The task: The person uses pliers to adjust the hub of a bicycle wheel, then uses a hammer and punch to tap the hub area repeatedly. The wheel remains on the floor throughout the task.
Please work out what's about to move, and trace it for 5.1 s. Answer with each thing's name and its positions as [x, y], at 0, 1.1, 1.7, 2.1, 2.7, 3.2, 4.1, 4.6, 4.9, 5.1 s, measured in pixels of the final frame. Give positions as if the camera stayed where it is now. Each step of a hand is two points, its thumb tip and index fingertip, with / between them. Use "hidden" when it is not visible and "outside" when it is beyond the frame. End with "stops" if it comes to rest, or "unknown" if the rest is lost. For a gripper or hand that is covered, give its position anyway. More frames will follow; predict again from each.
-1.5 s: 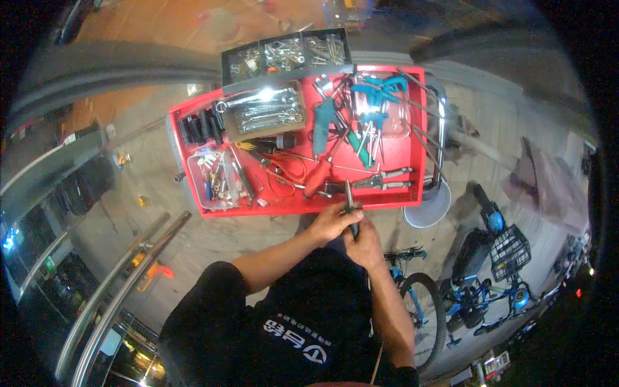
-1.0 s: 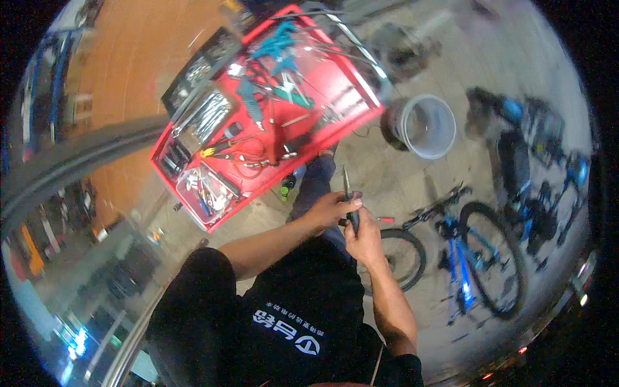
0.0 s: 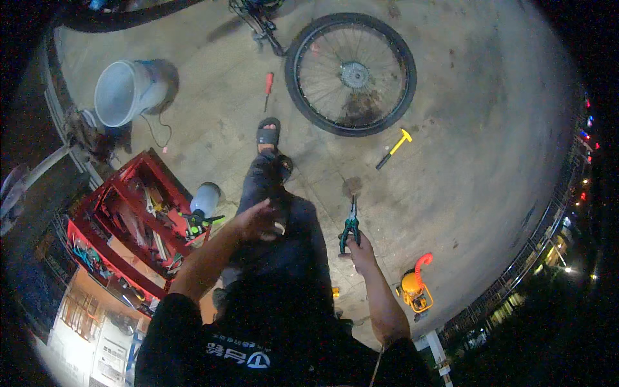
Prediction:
green-handled pliers: [351, 224] [378, 81] [374, 79] stops
left hand: [268, 198]/[282, 214] [328, 56]/[326, 55] [377, 84]/[384, 85] [371, 87]/[377, 88] [368, 84]/[374, 85] stops
right hand: [348, 236]/[346, 227] [381, 95]/[382, 79] [380, 92]/[381, 84] [383, 86]/[382, 78] [382, 80]/[381, 72] [382, 80]/[381, 74] [379, 76]/[376, 71] [378, 79]/[376, 70] [379, 78]/[380, 68] [377, 78]/[381, 70]

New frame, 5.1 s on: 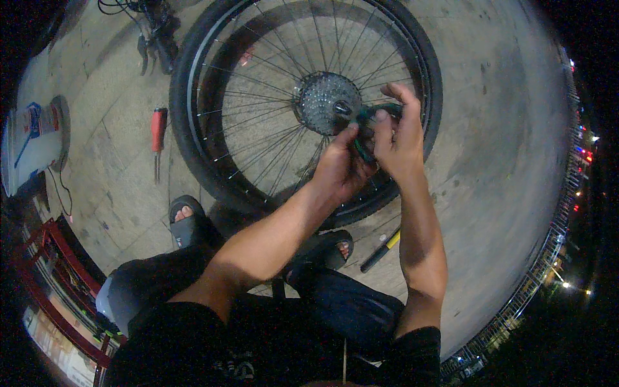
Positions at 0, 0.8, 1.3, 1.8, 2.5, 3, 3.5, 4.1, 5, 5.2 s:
left hand: [353, 125]/[372, 123] [354, 123]/[375, 126] [354, 118]/[373, 121] [343, 130]/[348, 140] [171, 67]/[172, 84] [171, 72]/[171, 88] [173, 69]/[173, 84] stops
right hand: [381, 112]/[393, 88] [350, 160]/[388, 85] [353, 142]/[384, 78] [361, 132]/[395, 77] [367, 137]/[408, 93] [370, 142]/[410, 92] [366, 140]/[408, 94] [369, 143]/[410, 94] [363, 146]/[402, 99] [364, 146]/[403, 101]

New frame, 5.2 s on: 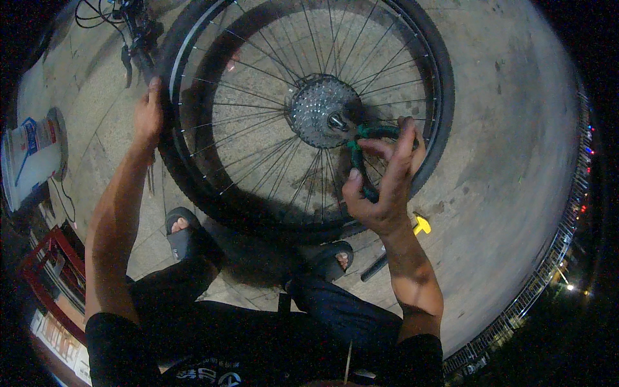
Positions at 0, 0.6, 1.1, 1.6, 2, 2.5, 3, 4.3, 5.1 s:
green-handled pliers: [359, 136] [358, 136] [353, 133] [356, 135] [352, 136] [353, 134] [352, 134] [403, 155] [233, 244]
right hand: [358, 172]/[406, 122] [356, 169]/[407, 117] [350, 166]/[393, 105] [356, 169]/[402, 110] [348, 172]/[384, 110] [353, 165]/[396, 106] [349, 165]/[390, 105] [411, 182]/[469, 136] [259, 224]/[265, 200]

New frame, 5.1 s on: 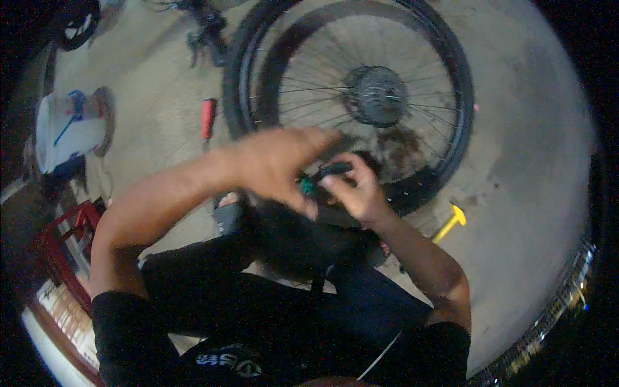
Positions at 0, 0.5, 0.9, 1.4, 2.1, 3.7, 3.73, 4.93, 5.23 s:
green-handled pliers: [309, 182] [185, 164] stops
red-handled screwdriver (punch): [207, 128] [207, 128] [200, 123] [171, 94] [457, 214] [403, 164] [401, 164] [413, 159] [422, 155]
left hand: [307, 199]/[339, 133] [190, 174]/[186, 164] [211, 135]/[201, 126] [166, 106]/[160, 97] [416, 196]/[429, 192] [388, 171]/[401, 157] [387, 172]/[399, 158] [404, 163]/[413, 151] [415, 160]/[423, 145]
right hand: [326, 180]/[329, 164] [336, 186]/[335, 168] [367, 173]/[369, 160] [456, 181]/[464, 175] [438, 177]/[446, 179] [452, 178]/[459, 176] stops

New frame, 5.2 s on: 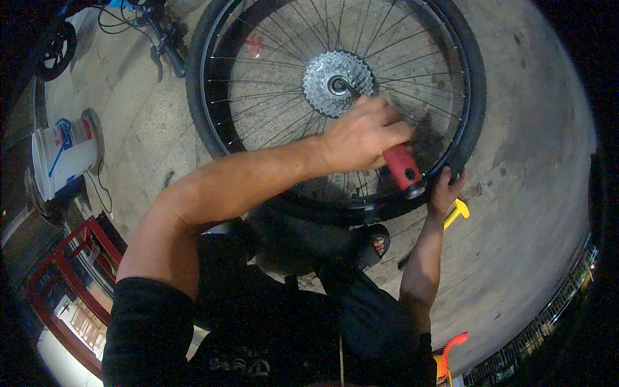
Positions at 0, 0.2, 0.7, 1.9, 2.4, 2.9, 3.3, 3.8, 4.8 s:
red-handled screwdriver (punch): [393, 155] [402, 148] [410, 127] [374, 119] [381, 153] [384, 149] [395, 136] [391, 133] [393, 130]
yellow hammer: [446, 223] [446, 223] [446, 223] [446, 223] [437, 234] [439, 231] [442, 231] [462, 224] [437, 219]
detached bicycle wheel with cassette: [339, 85] [339, 85] [337, 85] [356, 85] [337, 79] stops
left hand: [392, 156]/[399, 138] [396, 149]/[404, 135] [406, 137]/[403, 117] [383, 131]/[389, 112] [384, 158]/[392, 136] [384, 157]/[384, 139] [395, 144]/[393, 124] [390, 138]/[389, 121] [396, 137]/[391, 121]
right hand: [448, 168]/[459, 163] [447, 168]/[459, 163] [447, 169]/[459, 163] [446, 181]/[460, 176] [435, 226]/[447, 225] [438, 224]/[446, 226] [442, 227]/[450, 227] [471, 226]/[457, 206] [425, 227]/[420, 210]

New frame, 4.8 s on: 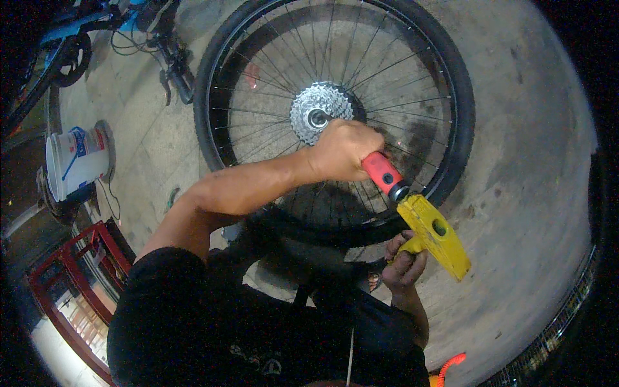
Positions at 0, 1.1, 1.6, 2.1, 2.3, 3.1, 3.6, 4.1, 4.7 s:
yellow hammer: [416, 244] [412, 252] [418, 248] [423, 257] [421, 256] [411, 252] [422, 255] [462, 320] [432, 263]
right hand: [403, 251]/[401, 234] [401, 252]/[399, 246] [396, 254]/[398, 255] [408, 261]/[409, 240] [405, 257]/[405, 243] [398, 261]/[396, 244] [409, 262]/[410, 239] [464, 302]/[461, 278] [428, 271]/[416, 255]

